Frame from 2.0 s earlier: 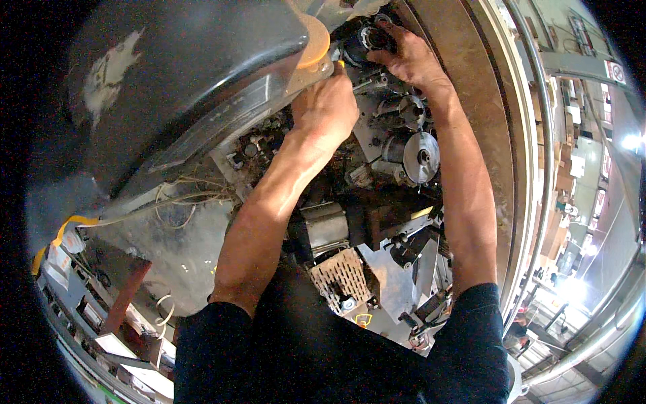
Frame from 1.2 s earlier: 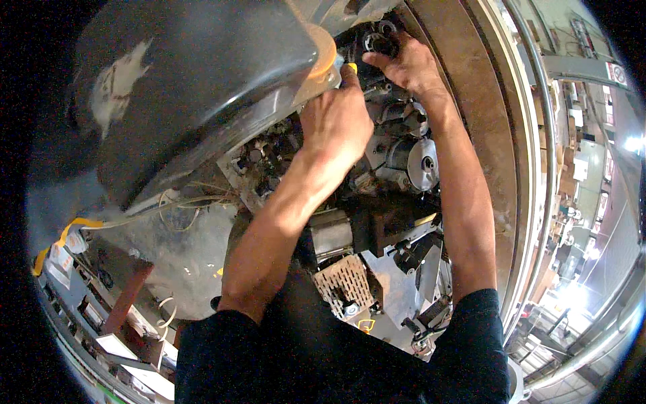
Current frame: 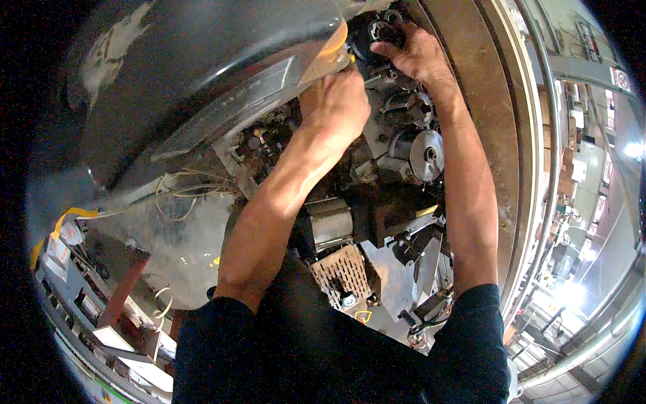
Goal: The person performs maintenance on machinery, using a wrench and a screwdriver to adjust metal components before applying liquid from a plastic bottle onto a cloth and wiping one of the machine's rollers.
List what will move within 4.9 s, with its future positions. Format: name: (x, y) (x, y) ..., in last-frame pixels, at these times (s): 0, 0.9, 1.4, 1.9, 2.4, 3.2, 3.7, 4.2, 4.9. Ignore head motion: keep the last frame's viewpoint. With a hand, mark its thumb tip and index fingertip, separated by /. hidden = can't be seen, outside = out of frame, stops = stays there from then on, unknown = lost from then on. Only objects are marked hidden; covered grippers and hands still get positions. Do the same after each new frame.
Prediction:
yellow and black handled screwdriver: (351, 60) (345, 62) hidden hidden hidden (348, 62) (349, 58) (355, 54) (363, 311)
black roller with bearing top: (374, 36) (373, 33) (375, 35) (377, 34) (372, 37) (379, 40) (378, 32) (379, 33) (386, 42)
left hand: (351, 94)/(346, 74) (349, 94)/(343, 71) (354, 101)/(347, 72) (354, 94)/(344, 81) (332, 94)/(329, 70) (347, 102)/(337, 65) (349, 97)/(339, 64) (353, 91)/(343, 68) (293, 277)/(312, 254)
right hand: (371, 51)/(389, 27) (372, 50)/(389, 29) (369, 43)/(390, 29) (367, 42)/(393, 40) (365, 44)/(391, 32) (370, 51)/(398, 39) (368, 45)/(394, 29) (364, 45)/(394, 38) (459, 302)/(481, 284)

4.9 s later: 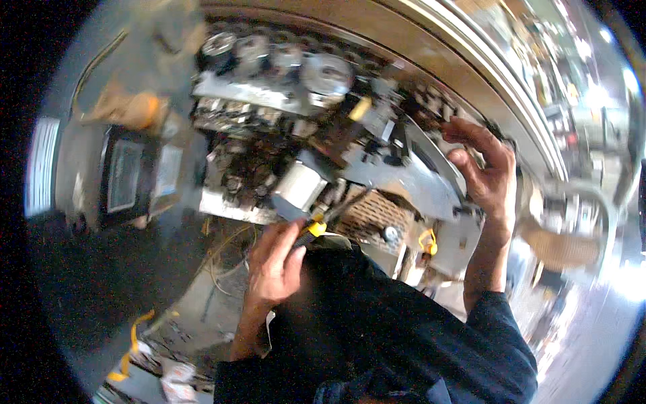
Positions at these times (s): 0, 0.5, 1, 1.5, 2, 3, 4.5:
yellow and black handled screwdriver: (318, 226) (399, 279) (374, 237) (375, 228) (374, 240) (374, 240) hidden
white plastic bag with orange stripe: hidden (397, 292) (378, 285) (365, 282) stops
clear plastic bottle with yellow cap: hidden (404, 226) (404, 226) (404, 226) (407, 226) (403, 272) (336, 266)
crumpled white cloth: hidden (276, 215) (276, 215) (276, 215) (290, 216) (288, 250) (280, 206)
left hand: (298, 246)/(293, 218) (356, 276)/(353, 266) (346, 238)/(346, 233) (358, 233)/(354, 220) (303, 222)/(290, 219) (291, 263)/(296, 240) (270, 229)/(269, 206)
right hand: (444, 154)/(453, 122) (457, 281)/(460, 277) (375, 290)/(375, 288) (369, 299)/(370, 297) (394, 239)/(415, 228) (398, 284)/(415, 263) (346, 282)/(343, 243)

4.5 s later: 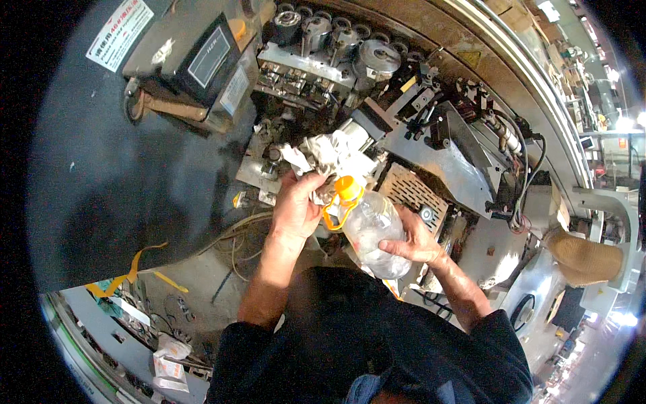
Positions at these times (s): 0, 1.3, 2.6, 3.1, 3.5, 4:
clear plastic bottle with yellow cap: (373, 230) (367, 241) (375, 239) (371, 238) (366, 238) (375, 244)
crumpled white cloth: (331, 157) (319, 195) (331, 179) (311, 176) (320, 182) (330, 191)
left hand: (318, 171)/(322, 151) (298, 219)/(322, 154) (340, 192)/(342, 161) (319, 177)/(318, 166) (308, 178)/(323, 171) (330, 189)/(340, 180)
right hand: (381, 248)/(382, 212) (375, 259)/(370, 216) (379, 249)/(374, 217) (378, 249)/(376, 221) (382, 246)/(379, 225) (391, 249)/(390, 234)

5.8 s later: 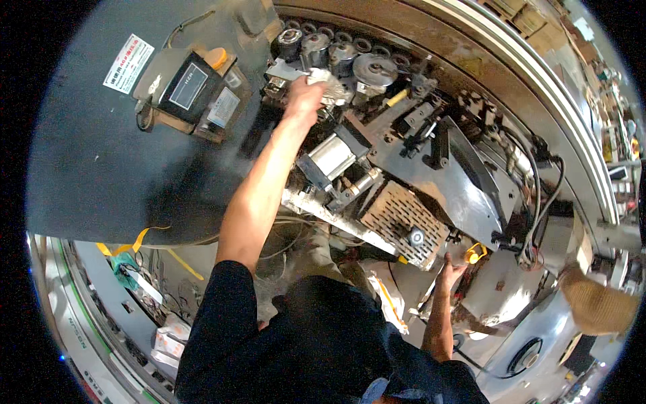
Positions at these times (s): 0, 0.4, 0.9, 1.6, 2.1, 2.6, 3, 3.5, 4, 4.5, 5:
crumpled white cloth: (324, 83) (353, 91) (356, 95) (366, 99) (365, 99) (365, 99) (368, 96) (366, 96) (362, 95) (364, 92) (367, 93)
left hand: (327, 81)/(328, 76) (349, 92)/(348, 87) (351, 105)/(353, 98) (360, 115)/(362, 102) (359, 121)/(360, 102) (361, 120)/(361, 101) (361, 110)/(365, 95) (359, 107)/(359, 99) (355, 102)/(360, 94) (358, 100)/(361, 93) (359, 94)/(359, 90)
right hand: (448, 254)/(465, 249) (442, 265)/(457, 259) (433, 285)/(440, 283) (420, 289)/(419, 284) (423, 308)/(412, 293) (411, 271)/(406, 263) (399, 260)/(396, 250) (396, 251)/(394, 237) (393, 245)/(391, 229) (380, 208)/(375, 190) (381, 223)/(376, 204)

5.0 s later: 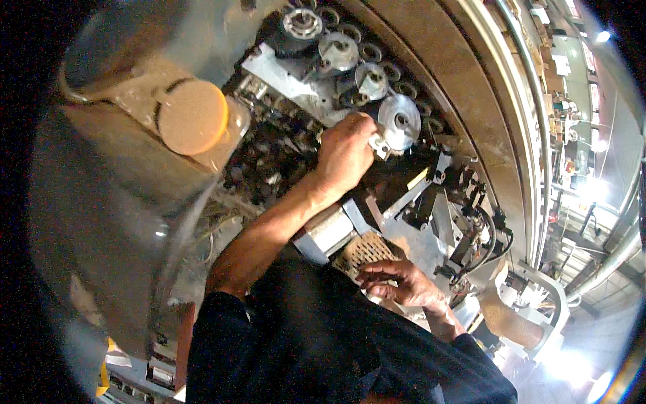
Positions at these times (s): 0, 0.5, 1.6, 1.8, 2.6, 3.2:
crumpled white cloth: (374, 140) (373, 138) (364, 134) (360, 131) (352, 127) (364, 130)
left hand: (363, 135)/(365, 132) (357, 136)/(362, 129) (353, 147)/(360, 123) (349, 143)/(351, 137) (348, 133)/(347, 126) (355, 130)/(354, 127)
right hand: (371, 294)/(362, 269) (366, 290)/(357, 267) (380, 286)/(372, 261) (431, 225)/(433, 201) (519, 129)/(543, 114) (524, 132)/(542, 117)

